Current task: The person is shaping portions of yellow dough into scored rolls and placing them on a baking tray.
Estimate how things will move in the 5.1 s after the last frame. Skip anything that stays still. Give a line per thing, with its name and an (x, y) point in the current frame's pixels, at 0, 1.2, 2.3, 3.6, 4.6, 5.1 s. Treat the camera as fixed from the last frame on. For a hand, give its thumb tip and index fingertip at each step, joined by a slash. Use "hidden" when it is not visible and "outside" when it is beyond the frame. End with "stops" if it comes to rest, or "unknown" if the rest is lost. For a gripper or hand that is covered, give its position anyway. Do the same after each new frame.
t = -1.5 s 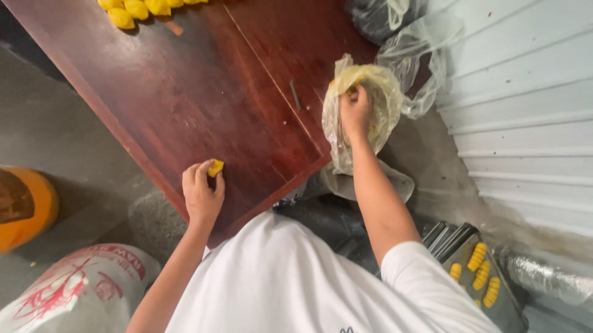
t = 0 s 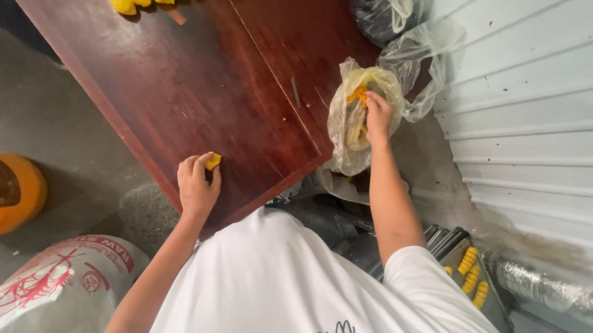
yellow dough piece: (212, 161) (215, 159) hidden (241, 159) (217, 167) (225, 163)
left hand: (216, 167)/(210, 154) (216, 167)/(211, 154) (235, 134)/(223, 109) (227, 156)/(237, 147) (216, 166)/(214, 155) (222, 163)/(220, 151)
right hand: (371, 98)/(370, 91) (363, 107)/(363, 101) (378, 111)/(364, 122) (242, 163)/(244, 150) (339, 100)/(342, 101) (361, 99)/(361, 92)

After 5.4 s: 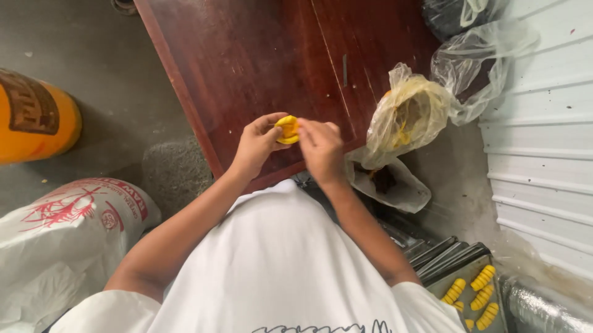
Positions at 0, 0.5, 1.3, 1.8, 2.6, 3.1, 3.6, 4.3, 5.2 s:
yellow dough piece: (287, 130) (287, 135) (283, 139) (278, 135) (276, 142) (310, 76) (288, 80) stops
yellow dough piece: hidden hidden hidden hidden hidden outside (227, 107) (218, 133) (217, 120)
left hand: (279, 127)/(285, 115) (288, 133)/(289, 121) (281, 141)/(288, 122) (273, 145)/(274, 137) (265, 130)/(264, 121) outside (234, 113)/(231, 97) (253, 102)/(244, 62) (313, 125)/(331, 115)
right hand: (303, 128)/(304, 119) (298, 137)/(296, 123) (286, 147)/(291, 125) (284, 143)/(284, 136) (279, 145)/(287, 131) (301, 88)/(307, 69) (311, 135)/(312, 128) (369, 148)/(371, 141) (369, 94)/(375, 93)

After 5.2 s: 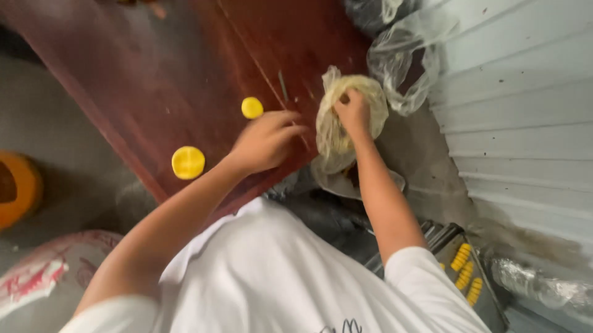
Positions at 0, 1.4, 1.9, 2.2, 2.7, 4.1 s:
yellow dough piece: (188, 163) (189, 163) (197, 167) (202, 168) (220, 174) (218, 173)
pinch of orange filling: hidden hidden (257, 155) (214, 175) (224, 172) hidden
left hand: (286, 145)/(299, 131) (176, 166)/(180, 147) (195, 165)/(185, 159) (200, 163)/(199, 158) (226, 174)/(223, 160) (219, 178)/(218, 166)
right hand: (335, 102)/(341, 100) (358, 91)/(357, 88) (262, 153)/(255, 146) (216, 176)/(213, 165) (232, 171)/(229, 157) (229, 177)/(230, 169)

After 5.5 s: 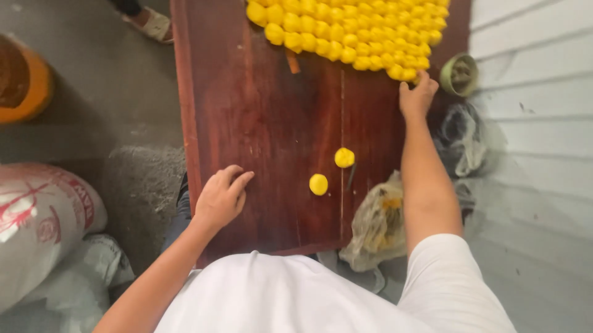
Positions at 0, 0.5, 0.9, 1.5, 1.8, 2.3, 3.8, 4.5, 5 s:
yellow dough piece: hidden (302, 178) (245, 207) (247, 211) (248, 213) stops
yellow dough piece: hidden (317, 170) (293, 222) (298, 228) stops
yellowish plastic bag of filling: (380, 222) (380, 222) (380, 222) (380, 222) (380, 222) (380, 222) (385, 233) (425, 203) (424, 217)
lump of orange filling: (391, 203) (391, 203) (391, 203) (391, 203) (391, 203) (401, 192) (395, 231) (453, 244) (456, 263)
left hand: (242, 190)/(250, 174) (269, 206)/(270, 175) (249, 213)/(249, 191) (277, 207)/(282, 181) (289, 201)/(298, 168) (320, 204)/(328, 186) (384, 208)/(392, 203) (419, 183)/(430, 162) (387, 228)/(408, 226)
right hand: (405, 84)/(422, 71) (306, 182)/(320, 171) (292, 226)/(298, 213) (329, 248)/(336, 238) (372, 258)/(378, 251) (405, 189)/(411, 189) (389, 225)/(393, 213) (450, 233)/(456, 227) (444, 251)/(453, 242)

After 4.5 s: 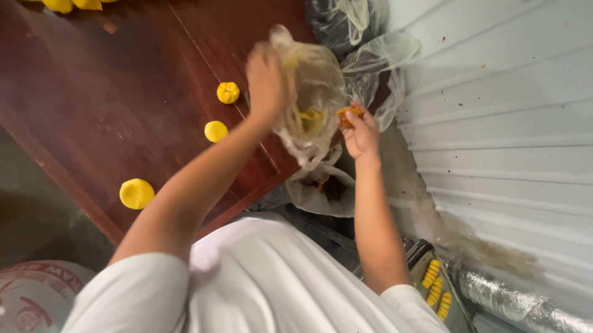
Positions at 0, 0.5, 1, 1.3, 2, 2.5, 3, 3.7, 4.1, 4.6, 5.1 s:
yellow dough piece: (137, 193) (137, 193) (137, 193) (137, 193) (137, 193) (130, 198) (141, 193) (171, 174) (186, 180) (181, 187) (174, 202)
yellowish plastic bag of filling: (310, 97) (306, 106) (301, 107) stops
lump of orange filling: (349, 115) (345, 122) (306, 110) (297, 125) (301, 124) hidden hidden hidden (297, 122) stops
pinch of orange filling: hidden hidden hidden hidden hidden (302, 118) (312, 118) (261, 140) (185, 181) (174, 193) hidden
left hand: (293, 84)/(285, 58) (285, 136)/(299, 122) (256, 137)/(262, 135) (182, 184)/(193, 175) (111, 218)/(120, 205) (127, 200)/(115, 178) (140, 195)/(124, 182) (154, 173)/(162, 164) (169, 184)/(178, 167) (175, 198)/(170, 172) (163, 212)/(161, 200)
right hand: (351, 111)/(353, 102) (343, 124)/(346, 112) (313, 124)/(320, 102) (299, 127)/(306, 114) (306, 131)/(301, 119) (307, 119)/(308, 116) (315, 113)/(314, 113) (270, 141)/(264, 136) (192, 187)/(188, 174) (180, 207)/(172, 184) (172, 213)/(166, 197)

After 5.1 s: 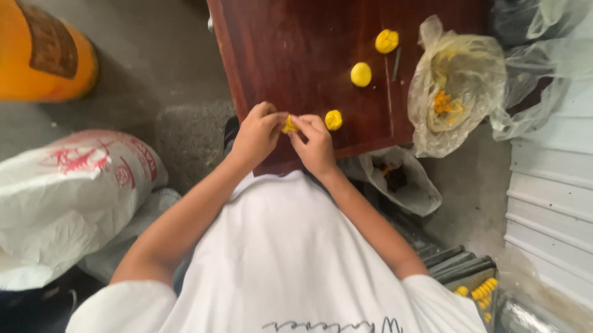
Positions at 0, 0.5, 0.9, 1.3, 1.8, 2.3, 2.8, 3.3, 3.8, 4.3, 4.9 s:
yellow dough piece: (289, 124) (286, 124) (281, 121) (276, 118) (342, 54) (324, 51) stops
yellow dough piece: (334, 119) (334, 119) (334, 119) (334, 119) (334, 119) (306, 114) (253, 109) (264, 108) (276, 108) (286, 107) (289, 111)
lump of orange filling: (442, 103) (442, 103) (442, 103) (442, 103) (442, 103) (442, 103) (442, 103) (442, 103) (448, 100) (453, 99) (481, 96)
left hand: (282, 128)/(286, 117) (279, 129)/(286, 118) (277, 130)/(280, 124) (271, 124)/(276, 118) (345, 68)/(349, 49) (304, 121)/(311, 105) (320, 112)/(324, 71) (322, 101)/(331, 64) (313, 99)/(318, 68) (288, 96)/(288, 75) (284, 109)/(285, 99)
right hand: (292, 133)/(296, 115) (289, 134)/(292, 123) (287, 125)/(288, 119) (288, 127)/(286, 121) (366, 148)/(366, 141) (354, 137)/(352, 131) (366, 144)/(364, 135) (443, 110)/(447, 104) (431, 104)/(434, 95) (445, 102)/(450, 95) (480, 91)/(484, 85)

